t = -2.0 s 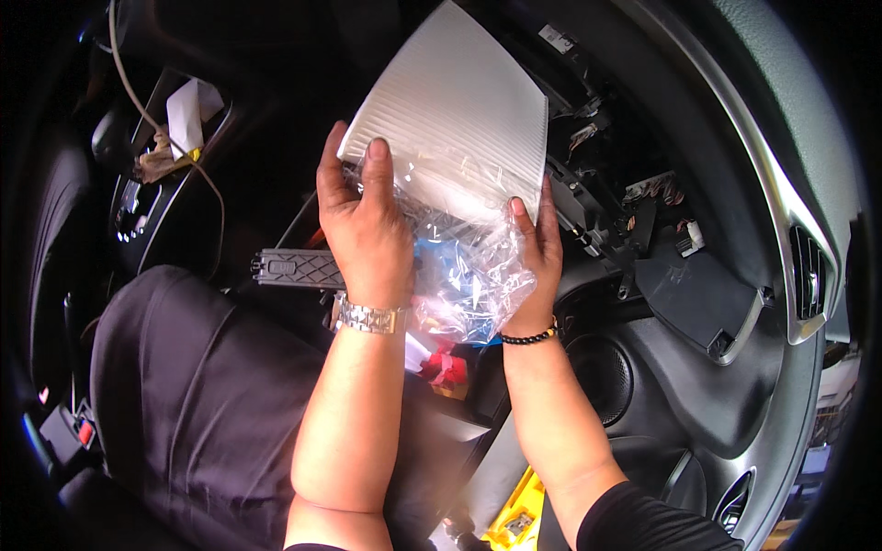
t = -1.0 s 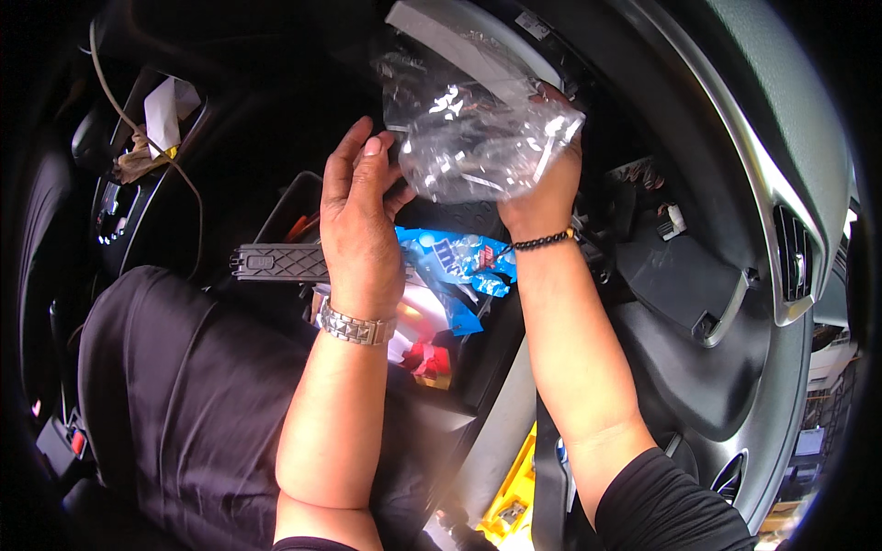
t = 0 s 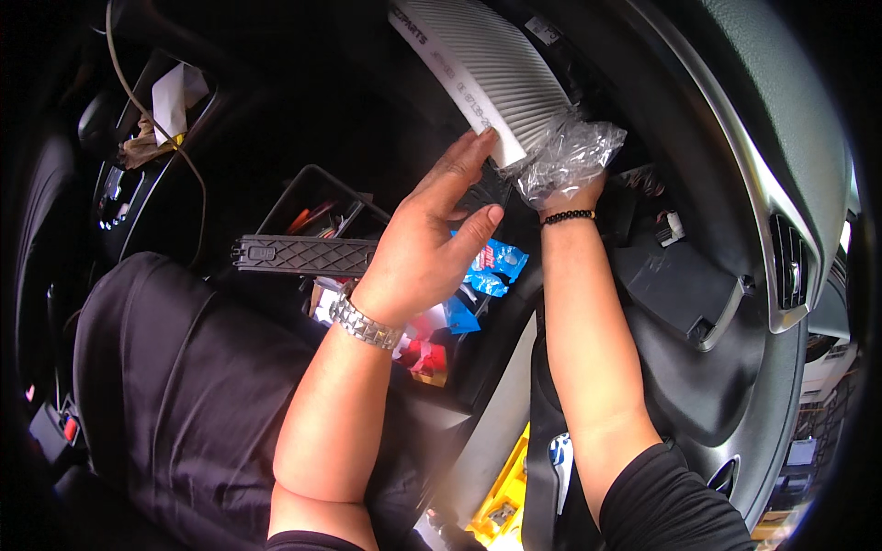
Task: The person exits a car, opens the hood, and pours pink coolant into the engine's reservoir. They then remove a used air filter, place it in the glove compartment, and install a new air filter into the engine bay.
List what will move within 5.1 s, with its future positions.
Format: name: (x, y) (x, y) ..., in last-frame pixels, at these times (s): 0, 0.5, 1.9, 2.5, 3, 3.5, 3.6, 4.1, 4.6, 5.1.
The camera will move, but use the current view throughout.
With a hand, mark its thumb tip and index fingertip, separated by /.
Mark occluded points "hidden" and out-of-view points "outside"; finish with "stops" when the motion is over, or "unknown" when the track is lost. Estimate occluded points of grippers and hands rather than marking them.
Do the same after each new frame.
white pleated air filter: (482, 72) (485, 77) (502, 37) (520, 70) (520, 70) hidden hidden hidden hidden hidden
clear plastic wrapper: (568, 158) (507, 287) (513, 133) (166, 184) (357, 180) (464, 228) (465, 226) (472, 245) (355, 202) (263, 231)
black ribbed filter cover: (311, 255) (311, 255) (311, 255) (311, 255) (417, 258) (524, 75) (519, 66) (507, 54) (523, 66) hidden
left hand: (507, 215)/(488, 141) (475, 218)/(484, 136) (468, 190)/(461, 166) (269, 194)/(242, 193) (347, 185)/(325, 147) (445, 231)/(467, 202) (445, 229)/(466, 199) (450, 240)/(473, 215) (323, 146)/(324, 164) (244, 214)/(176, 179)
right hand: (560, 129)/(553, 123) (534, 173)/(542, 153) (527, 70)/(512, 92) (467, 223)/(464, 205) (425, 268)/(437, 216) (528, 111)/(569, 82) (523, 100)/(563, 72) (517, 85)/(559, 62) (542, 81)/(608, 91) (458, 344)/(470, 331)

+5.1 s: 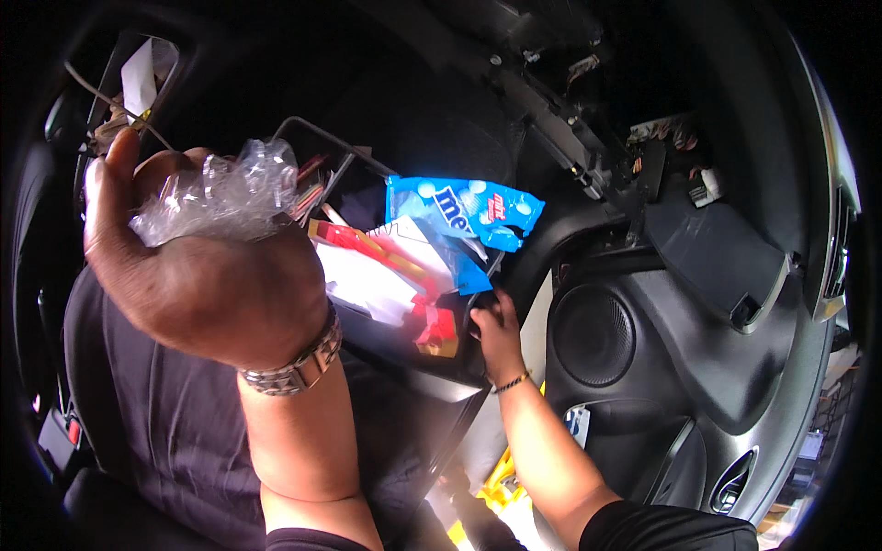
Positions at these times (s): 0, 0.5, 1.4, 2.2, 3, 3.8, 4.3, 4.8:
clear plastic wrapper: (220, 193) (188, 166) (273, 133) (274, 166) (207, 162) hidden hidden hidden
black glove box with papers and packets: (369, 255) (365, 252) (439, 236) (438, 264) (419, 261) (417, 241) (410, 231) (376, 223)
left hand: (191, 175)/(122, 149) (171, 144)/(143, 123) (315, 109)/(289, 104) (315, 142)/(278, 167) (251, 118)/(229, 147) (247, 102)/(239, 98) (233, 115)/(227, 126) (199, 111)/(199, 103)
right hand: (472, 308)/(485, 294) (447, 309)/(444, 307) (547, 313)/(544, 304) (530, 350)/(533, 338) (522, 313)/(524, 298) (539, 288)/(540, 274) (525, 293)/(525, 285) (607, 246)/(591, 227)

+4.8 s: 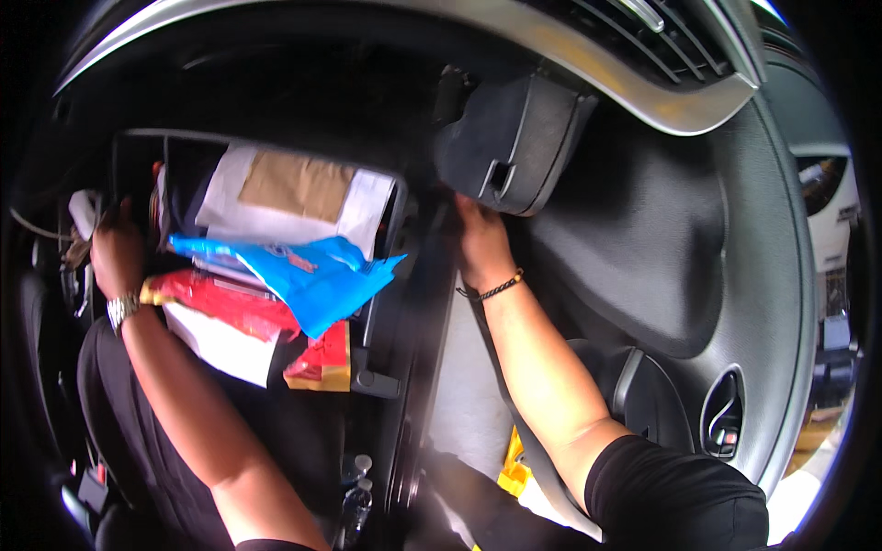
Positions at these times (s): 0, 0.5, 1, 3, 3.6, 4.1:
black glove box with papers and packets: (269, 248) (254, 236) (262, 223) (271, 262) (281, 263) (287, 236)
left hand: (122, 213)/(122, 206) (119, 174)/(106, 195) (99, 172)/(94, 172) (262, 349)/(281, 315) (265, 350)/(290, 322) (246, 370)/(284, 326)
right hand: (455, 190)/(447, 180) (434, 186)/(431, 182) (424, 186)/(421, 182) (393, 220)/(403, 203) (404, 200)/(405, 203) (425, 162)/(425, 155)

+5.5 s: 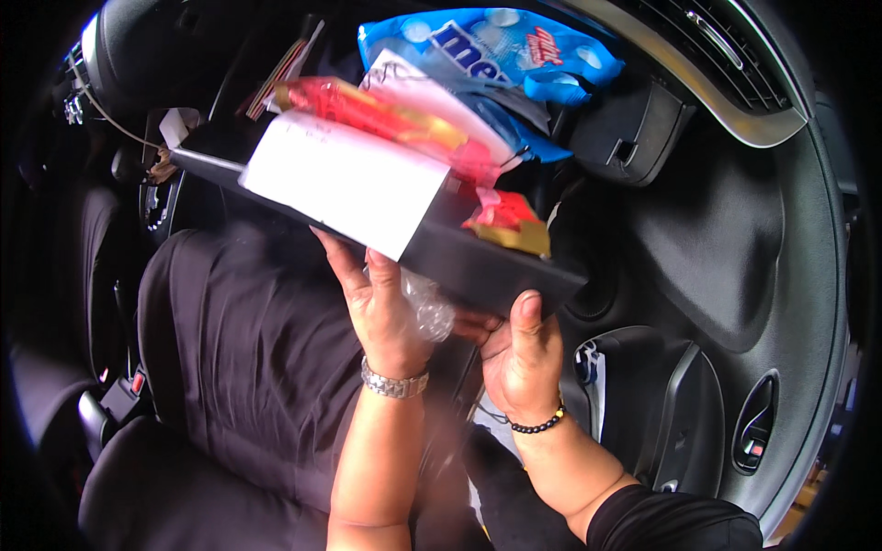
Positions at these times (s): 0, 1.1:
clear plastic wrapper: (427, 306) (398, 374)
left hand: (362, 244)/(331, 218) (415, 107)/(431, 28)
right hand: (532, 302)/(499, 260) (388, 366)/(398, 345)

